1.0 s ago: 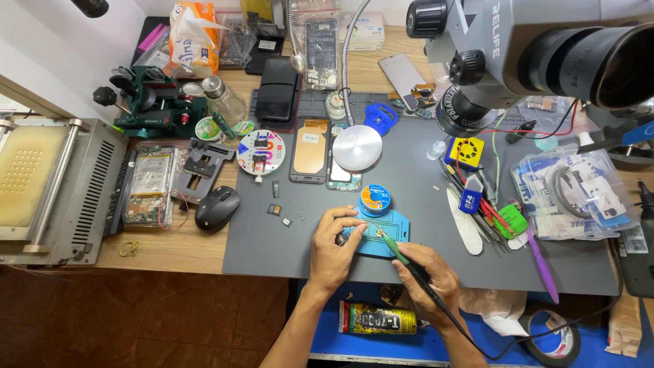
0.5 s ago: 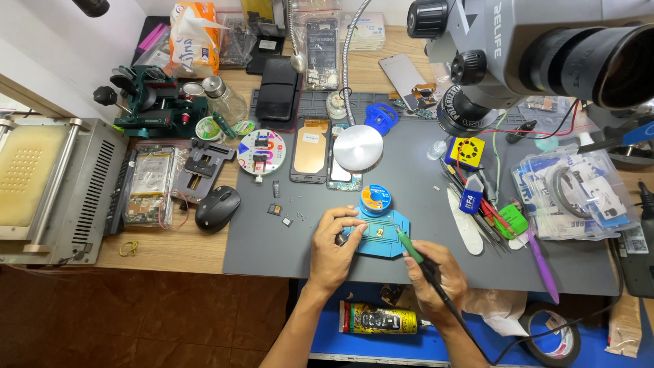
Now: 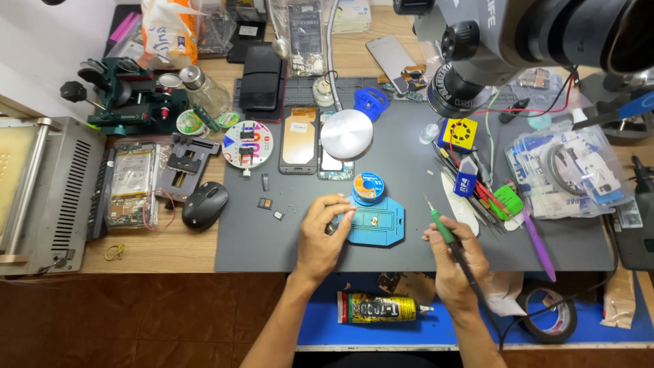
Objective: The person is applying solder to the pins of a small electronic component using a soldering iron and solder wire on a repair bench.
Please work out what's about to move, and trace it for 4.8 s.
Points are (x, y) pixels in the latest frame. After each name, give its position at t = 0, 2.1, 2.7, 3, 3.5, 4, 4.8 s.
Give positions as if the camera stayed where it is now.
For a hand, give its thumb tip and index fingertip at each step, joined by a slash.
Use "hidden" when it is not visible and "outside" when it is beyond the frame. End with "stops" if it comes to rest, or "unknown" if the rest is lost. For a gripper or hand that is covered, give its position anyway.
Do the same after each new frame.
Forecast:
green-handled soldering iron: (450, 239) outside outside hidden hidden hidden hidden
small roll of silver solder wire: (331, 227) hidden (328, 233) (331, 234) (332, 239) (337, 243) (340, 241)
left hand: (350, 213)/(354, 209) (326, 209)/(329, 206) (347, 218)/(349, 216) (349, 219)/(352, 217) (353, 226)/(355, 223) (359, 232)/(361, 228) (361, 228)/(362, 226)
right hand: (435, 235)/(441, 219) outside outside outside (489, 285)/(488, 282) (428, 223)/(427, 218) (430, 227)/(426, 221)

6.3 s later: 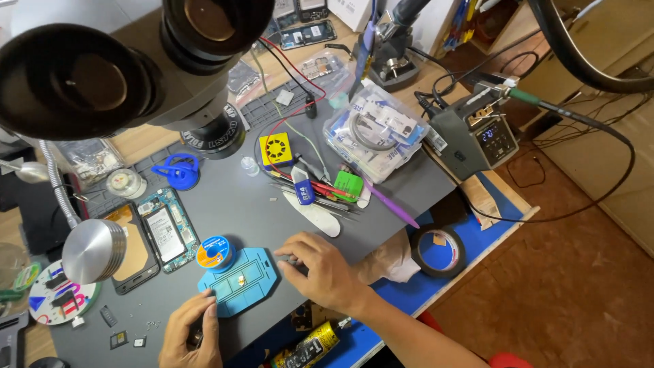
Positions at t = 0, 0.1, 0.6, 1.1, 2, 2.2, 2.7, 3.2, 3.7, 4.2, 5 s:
blue and orange solder spool: (216, 252) (216, 252) (216, 252) (216, 252) (216, 252) (216, 252) (216, 252) (216, 252) (216, 252) (223, 248) (231, 228)
left hand: (211, 303)/(215, 298) (209, 303)/(213, 299) (209, 306)/(211, 300) (210, 308)/(213, 301) (212, 305)/(213, 300) (213, 306)/(213, 299) (212, 312)/(212, 303) (212, 311)/(211, 302) (211, 311)/(211, 303) (210, 310)/(209, 301) (203, 313)/(202, 306)
right hand: (282, 264)/(278, 255) (281, 264)/(277, 255) (318, 239)/(314, 229) (345, 213)/(347, 197) (306, 258)/(302, 253) (285, 274)/(280, 263) (251, 311)/(244, 251) (256, 310)/(239, 261) (249, 314)/(240, 261) (220, 264)/(212, 226) (250, 307)/(234, 270)

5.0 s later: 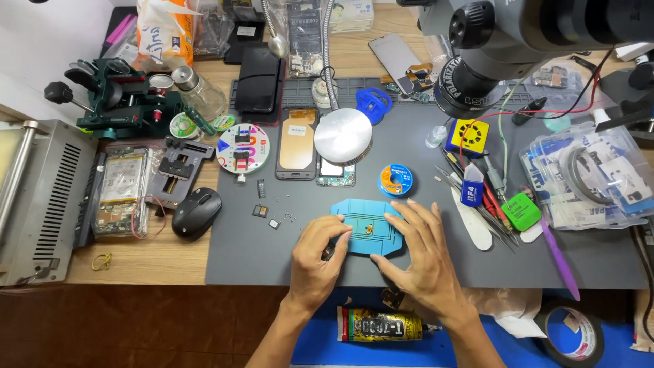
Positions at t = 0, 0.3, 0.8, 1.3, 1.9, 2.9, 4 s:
clear plastic storage box: (591, 177) (591, 177) (591, 177) (591, 177) (591, 177) (591, 177) (627, 206)
right hand: (374, 255)/(386, 216) (371, 254)/(378, 223) (370, 229)/(374, 222) (373, 231)/(375, 223) (399, 232)/(405, 215) (562, 232)/(617, 217) (569, 239)/(619, 239)

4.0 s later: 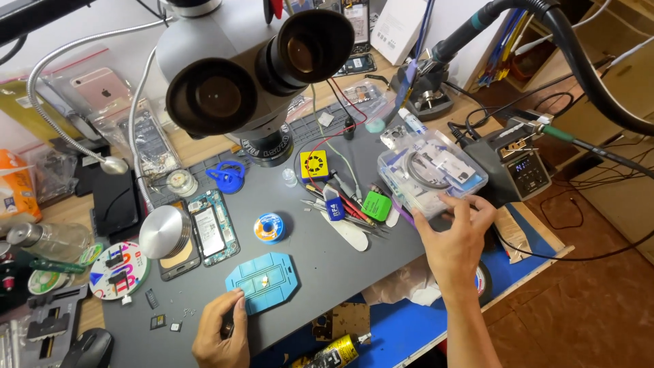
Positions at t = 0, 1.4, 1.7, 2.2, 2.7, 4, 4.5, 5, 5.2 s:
small roll of silver solder wire: (226, 329) (228, 323) (227, 322) (227, 320) (233, 309) (233, 284) stops
wide blue-lined drawer: (409, 312) (392, 314) (393, 315) (395, 317) (345, 334) stops
worn brown cardboard piece: (340, 322) (340, 322) (340, 322) (340, 322) (359, 343) stops
left hand: (240, 299)/(242, 295) (241, 300)/(243, 295) (238, 299)/(241, 295) (241, 298)/(244, 294) (248, 293)/(250, 287) outside outside outside outside
right hand: (415, 215)/(440, 199) outside outside outside outside/(373, 339) (322, 303)/(314, 297) outside/(240, 363) outside outside

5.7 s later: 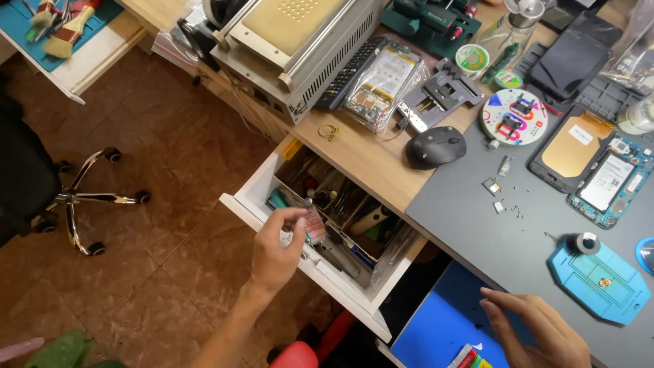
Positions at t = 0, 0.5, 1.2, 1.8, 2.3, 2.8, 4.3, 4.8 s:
left hand: (303, 222)/(305, 213) (301, 229)/(303, 222) (266, 250)/(267, 248) (268, 280)/(269, 259) (264, 268)/(273, 242) (285, 146)/(290, 136) (564, 268)/(572, 245) (528, 238)/(533, 220)
right hand: (485, 305)/(481, 294) (459, 324)/(457, 305) (417, 350)/(413, 337) (396, 350)/(393, 335) (421, 352)/(422, 341) outside outside/(623, 363) unknown

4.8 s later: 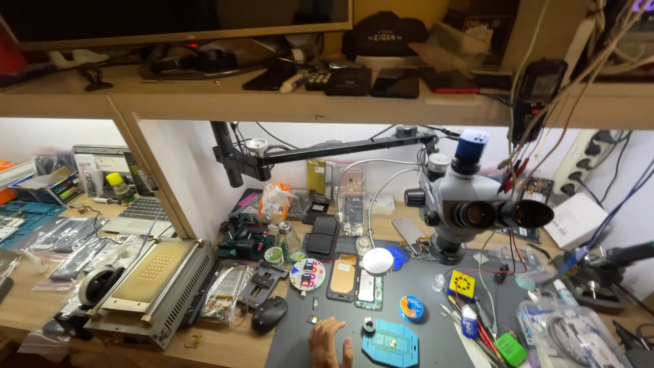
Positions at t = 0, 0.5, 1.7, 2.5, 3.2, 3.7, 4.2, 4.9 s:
flux syringe with black plunger: (294, 81) (294, 81) (295, 77) (340, 284) outside (461, 330) (442, 308) (443, 314)
left hand: (345, 337)/(343, 324) (348, 333)/(347, 321) (275, 124)/(263, 96) (314, 299)/(320, 276) outside (384, 338)/(387, 326) (395, 339)/(395, 331) (398, 346)/(396, 337)

